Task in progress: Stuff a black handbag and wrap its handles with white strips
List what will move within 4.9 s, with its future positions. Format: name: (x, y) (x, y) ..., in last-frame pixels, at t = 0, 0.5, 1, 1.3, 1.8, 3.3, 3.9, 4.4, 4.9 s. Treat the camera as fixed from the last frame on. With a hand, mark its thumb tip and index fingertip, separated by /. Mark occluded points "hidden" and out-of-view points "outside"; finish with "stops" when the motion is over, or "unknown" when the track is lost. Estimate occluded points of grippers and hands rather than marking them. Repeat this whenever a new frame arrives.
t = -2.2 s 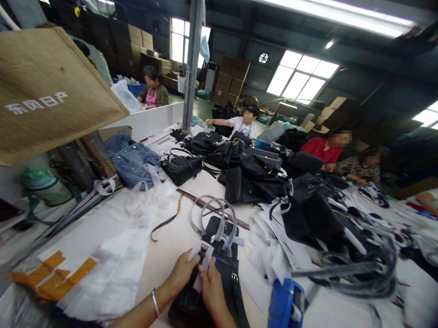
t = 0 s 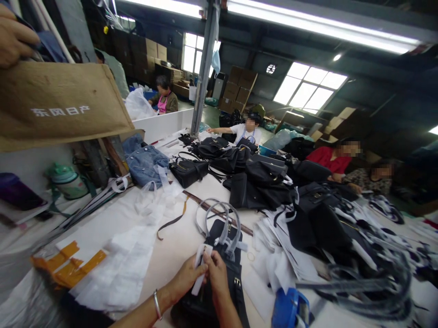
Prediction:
black handbag: (215, 276) (215, 275) (217, 277) (219, 278) (221, 274) (232, 288) (225, 282) (225, 273) (223, 274)
white foam wrapping strip: (201, 266) (209, 265) (212, 261) (217, 262) (218, 271) (219, 277) (214, 273) (213, 270) (218, 261)
left hand: (209, 265)/(211, 261) (215, 265)/(216, 265) (213, 264)/(217, 254) (215, 269)/(223, 260) (221, 269)/(225, 262) (230, 272)/(224, 271) (224, 265)/(221, 268) (222, 260)/(220, 264) (223, 260)/(219, 263)
right hand: (207, 255)/(204, 256) (217, 253)/(213, 252) (219, 254)/(216, 257) (222, 256)/(220, 261) (227, 263)/(223, 263) outside (242, 276)/(235, 275) (226, 262)/(228, 255) (224, 259)/(222, 257)

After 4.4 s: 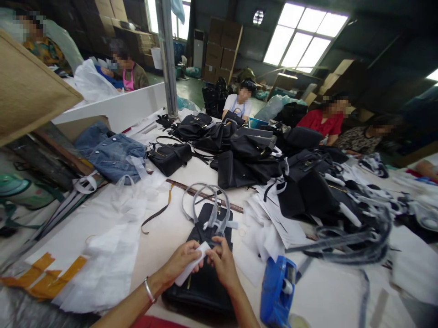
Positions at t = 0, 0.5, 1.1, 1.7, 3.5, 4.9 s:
black handbag: (207, 261) (205, 263) (201, 273) (210, 274) (206, 270) (209, 259)
white foam wrapping strip: (194, 261) (199, 251) (188, 259) (187, 253) (190, 254) (191, 257)
left hand: (202, 251)/(202, 253) (203, 250)/(202, 252) (185, 256)/(193, 262) (195, 264)/(197, 260) (196, 259)/(194, 263) (193, 247)/(196, 255)
right hand: (208, 250)/(211, 242) (206, 248)/(206, 245) (193, 260)/(194, 254) (185, 275)/(193, 253) (265, 325)/outside (198, 256)/(206, 241)

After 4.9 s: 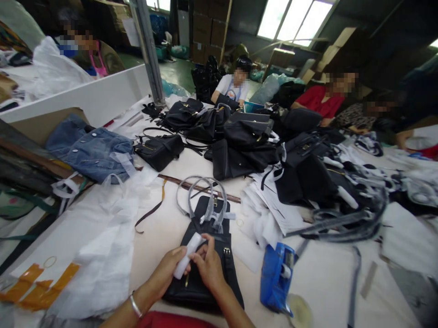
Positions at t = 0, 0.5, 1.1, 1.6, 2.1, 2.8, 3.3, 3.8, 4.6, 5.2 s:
black handbag: (206, 257) (207, 257) (209, 261) (212, 257) (218, 263) (215, 268) (215, 267) (213, 267) (218, 270) (215, 266)
white foam wrapping strip: hidden hidden hidden hidden hidden (242, 263) (242, 261) (238, 256) (252, 270) (250, 267)
left hand: (189, 247)/(193, 254) (191, 253)/(193, 257) (188, 249)/(196, 239) (245, 263)/(237, 263) (243, 255)/(243, 253) (245, 261)/(232, 230) (249, 261)/(248, 254) (245, 259)/(245, 251) (261, 271)/(264, 270) (262, 270)/(261, 266)
right hand: (194, 255)/(202, 238) (191, 255)/(193, 248) (233, 265)/(234, 258) (244, 256)/(239, 256) (255, 258)/(257, 250) (253, 265)/(246, 250) (250, 259)/(246, 247) (249, 272)/(245, 249) (262, 264)/(251, 255) (259, 256)/(256, 263)

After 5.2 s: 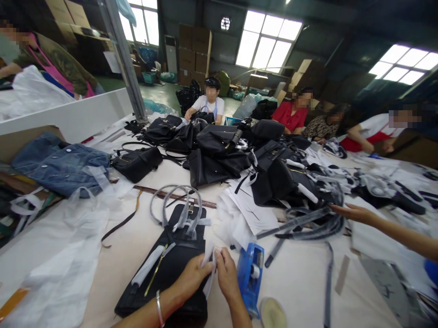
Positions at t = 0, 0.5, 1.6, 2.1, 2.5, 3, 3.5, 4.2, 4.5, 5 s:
black handbag: (171, 267) (170, 268) (206, 245) (195, 247) (181, 270) (183, 265) (185, 262) (183, 266) (180, 269) (178, 271)
white foam wrapping strip: (208, 264) (211, 261) (222, 270) (216, 270) (220, 275) (223, 266) (216, 272) (211, 279) stops
right hand: (218, 252)/(216, 261) (216, 257)/(215, 252) (234, 270)/(236, 270) (227, 266)/(231, 268) (229, 266)/(229, 271) (229, 261)/(226, 267) (224, 265)/(222, 260) (260, 300)/(257, 309) (262, 310)/(259, 318) (258, 322)/outside

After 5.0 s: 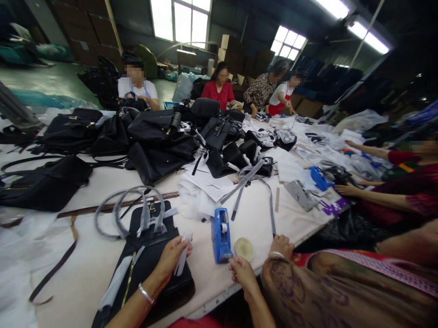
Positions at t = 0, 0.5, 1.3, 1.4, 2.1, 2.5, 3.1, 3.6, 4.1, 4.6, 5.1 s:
black handbag: (149, 264) (145, 268) (148, 260) (149, 259) (148, 263) (147, 270) (144, 272) (144, 273) (145, 273) (146, 275) (143, 277)
left hand: (191, 239)/(192, 243) (191, 238)/(191, 244) (191, 234)/(193, 238) (189, 232)/(193, 235) (194, 236)/(194, 235) (183, 244)/(190, 249) (184, 247)/(186, 251) (186, 245)/(186, 249) (187, 246)/(188, 250) (187, 245)/(188, 251) (189, 246)/(188, 255)
right hand: (230, 257)/(232, 264) (207, 248)/(204, 253) (259, 234)/(252, 235) (275, 237)/(267, 236) (205, 229)/(205, 228) unknown

